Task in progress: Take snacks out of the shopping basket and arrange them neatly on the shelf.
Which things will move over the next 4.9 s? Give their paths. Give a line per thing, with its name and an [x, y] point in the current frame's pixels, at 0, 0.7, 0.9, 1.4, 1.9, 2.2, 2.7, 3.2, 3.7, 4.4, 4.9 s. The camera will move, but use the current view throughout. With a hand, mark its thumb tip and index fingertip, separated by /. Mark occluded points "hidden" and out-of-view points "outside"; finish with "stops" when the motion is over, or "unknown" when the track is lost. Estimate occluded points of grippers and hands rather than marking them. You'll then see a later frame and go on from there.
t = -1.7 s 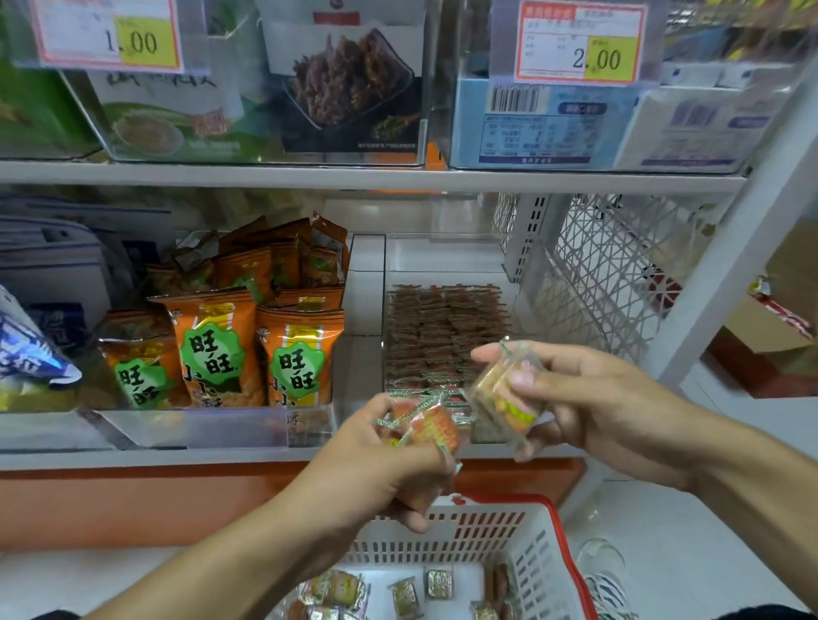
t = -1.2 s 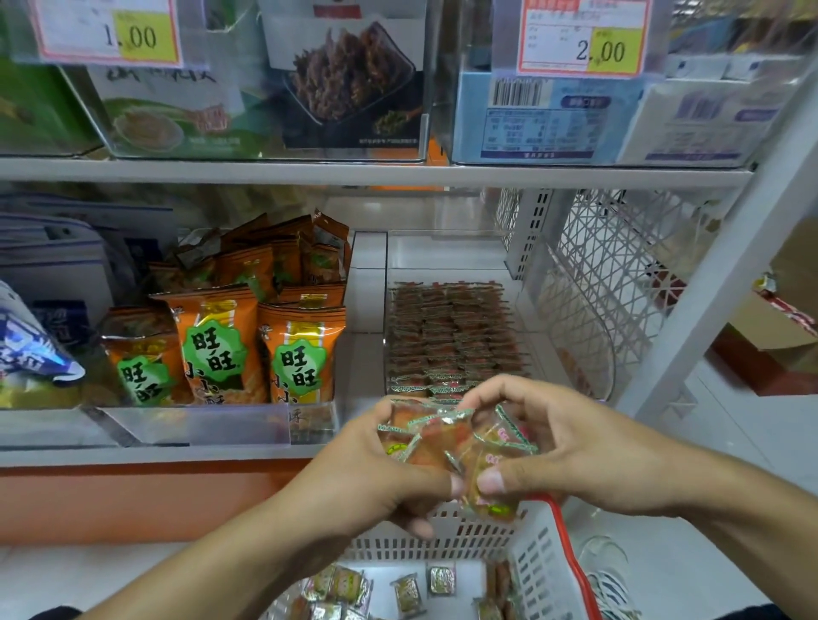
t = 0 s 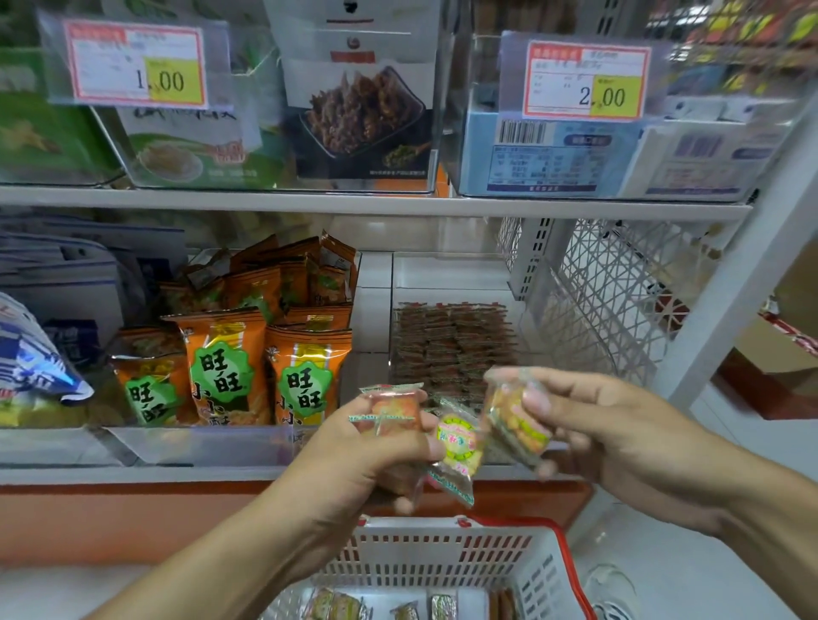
small stack of clear-wrapped snack packets: [515, 419] [472, 426] [478, 440] [452, 463] [488, 454] [532, 319] [515, 314] [508, 318] stops
bunch of clear-wrapped snack packets: [415, 438] [386, 407] [382, 407] [388, 428] [411, 416] [433, 376] [438, 382] [440, 382] [438, 391] [410, 406] [424, 399]
left hand: [450, 464]/[440, 415] [464, 486]/[414, 360] [451, 445]/[411, 360] [442, 424]/[458, 424] [468, 415]/[477, 413] [489, 383]/[466, 360] [488, 407]/[467, 376] [492, 405]/[469, 380] [458, 362]/[468, 366] [397, 374]/[427, 390] [393, 349]/[424, 349]
right hand: [516, 399]/[484, 381] [511, 424]/[429, 423] [485, 421]/[439, 437] [468, 465]/[435, 411] [496, 459]/[450, 415] [530, 334]/[525, 296] [518, 312]/[520, 307] [512, 319]/[513, 313] [467, 311]/[458, 293] [505, 363]/[461, 359] [455, 423]/[435, 407]

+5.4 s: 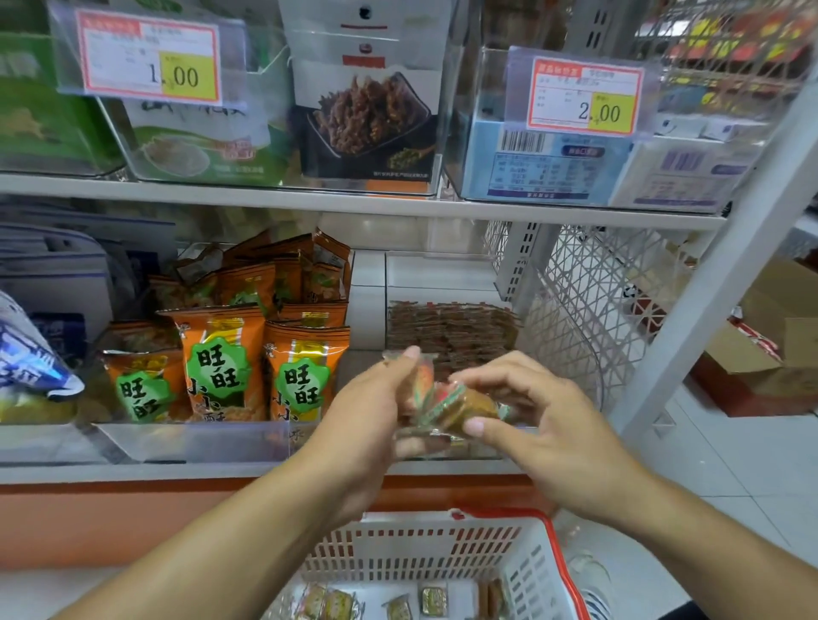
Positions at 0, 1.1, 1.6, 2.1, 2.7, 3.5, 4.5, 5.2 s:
bunch of clear-wrapped snack packets: [445, 404] [444, 401] [450, 418] [453, 457] [527, 331] [513, 328] hidden hidden
left hand: [418, 351]/[435, 357] [413, 336]/[427, 363] [396, 335]/[476, 391] [453, 362]/[495, 412] [500, 456]/[489, 376] [481, 490]/[468, 396] outside outside
right hand: [466, 420]/[452, 384] [454, 417]/[442, 378] [464, 444]/[462, 390] [452, 466]/[436, 380] [528, 346]/[531, 313] [516, 348]/[517, 313] outside outside

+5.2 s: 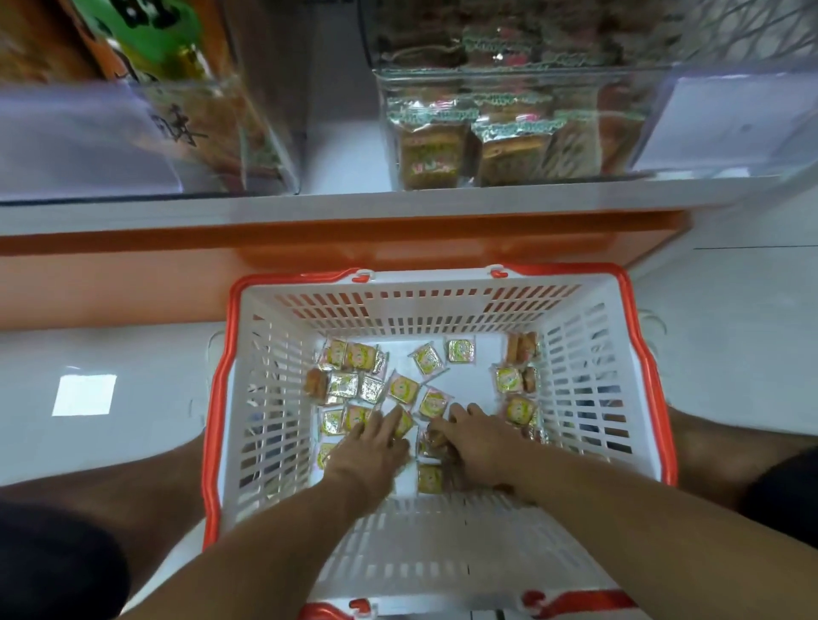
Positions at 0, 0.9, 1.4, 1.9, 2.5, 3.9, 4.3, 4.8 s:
small stack of clear-wrapped snack packets: [437, 441] [441, 438] [473, 417] hidden hidden hidden hidden hidden
bunch of clear-wrapped snack packets: hidden [397, 432] [418, 394] [421, 248] [472, 15] hidden hidden hidden
left hand: [383, 470]/[408, 428] [398, 451]/[405, 415] [403, 402]/[444, 370] [571, 235]/[499, 165] unknown
right hand: [461, 469]/[433, 422] [450, 437]/[440, 425] [452, 403]/[447, 374] unknown

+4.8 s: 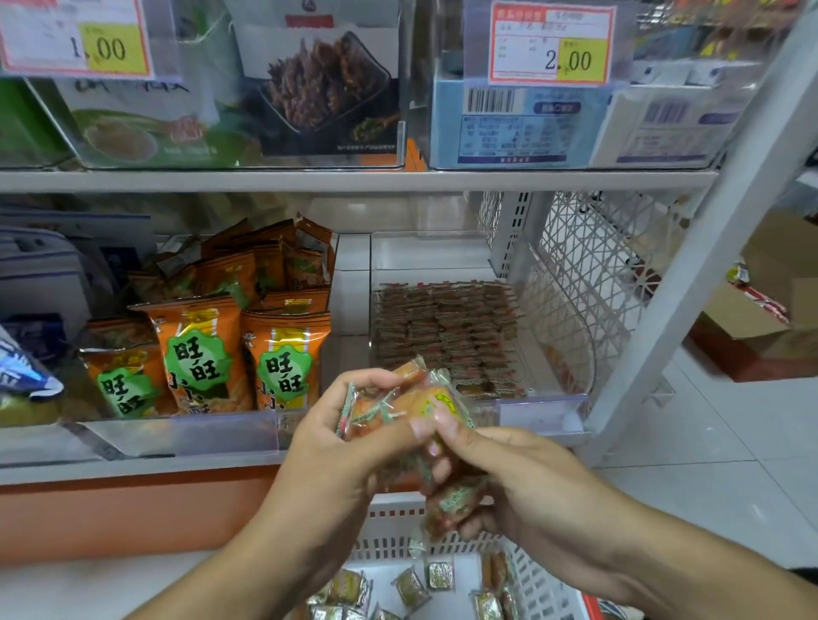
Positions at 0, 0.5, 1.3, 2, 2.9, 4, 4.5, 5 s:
small stack of clear-wrapped snack packets: [441, 428] [475, 418] [457, 422] [481, 458] [517, 330] hidden hidden hidden
bunch of clear-wrapped snack packets: [381, 415] [405, 452] [403, 455] [399, 433] [424, 378] [408, 421] [408, 399] [399, 392]
left hand: [441, 441]/[410, 388] [442, 457]/[426, 411] [444, 435]/[440, 412] [464, 470]/[433, 419] [469, 390]/[441, 369] [416, 385]/[429, 378] [395, 401]/[432, 361] [439, 414]/[414, 364]
right hand: [434, 415]/[427, 474] [475, 417]/[473, 367] [477, 429]/[453, 363] [498, 483]/[450, 407] [505, 343]/[502, 312] [471, 363]/[459, 334] [442, 394]/[429, 360] [446, 401]/[427, 367]

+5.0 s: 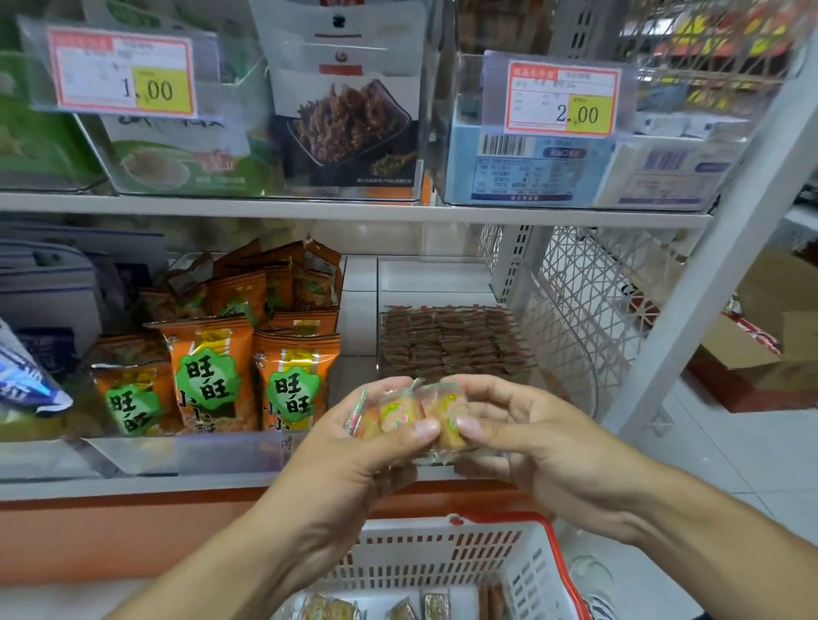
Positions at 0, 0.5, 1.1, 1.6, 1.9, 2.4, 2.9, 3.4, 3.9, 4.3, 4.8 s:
bunch of clear-wrapped snack packets: [409, 417] [428, 426] [442, 442] [434, 422] [424, 384] [458, 407] [535, 374] hidden hidden hidden hidden
left hand: [450, 440]/[424, 388] [413, 454]/[429, 420] [399, 447]/[426, 421] [402, 414]/[401, 399] [435, 411]/[401, 390] [469, 447]/[429, 362] [474, 495]/[464, 395] [465, 498]/[465, 397] outside outside outside
right hand: [456, 426]/[436, 391] [459, 428]/[449, 400] [484, 472]/[458, 427] [463, 437]/[448, 398] [439, 399]/[402, 410] [464, 442]/[445, 384] [524, 387]/[526, 362] [527, 362]/[522, 337] outside outside outside

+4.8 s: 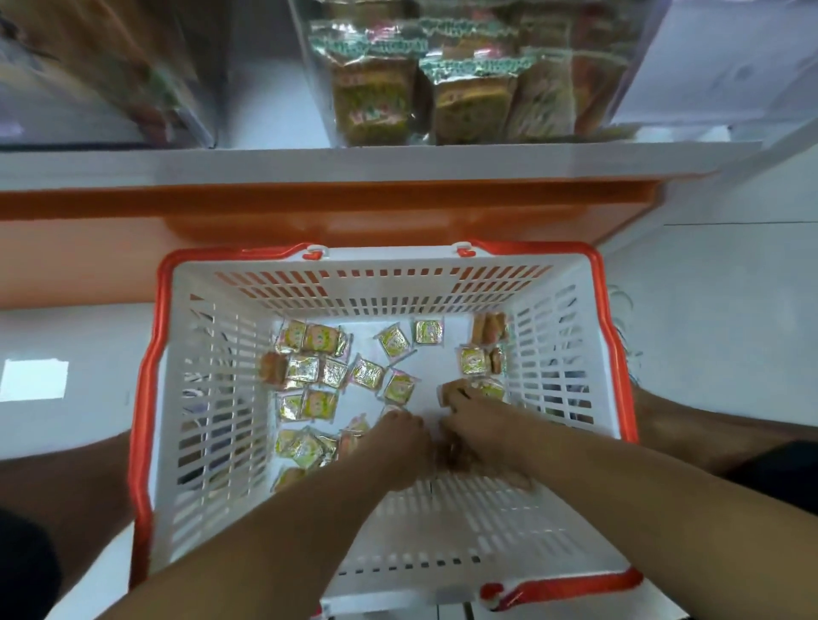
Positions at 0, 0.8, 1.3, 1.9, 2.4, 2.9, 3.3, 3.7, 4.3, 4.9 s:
handful of clear-wrapped snack packets: [441, 447] [378, 346] hidden hidden hidden hidden hidden hidden hidden hidden
left hand: [408, 454]/[409, 453] [393, 357]/[401, 338] unknown
right hand: [461, 456]/[448, 431] [385, 331]/[407, 306] unknown

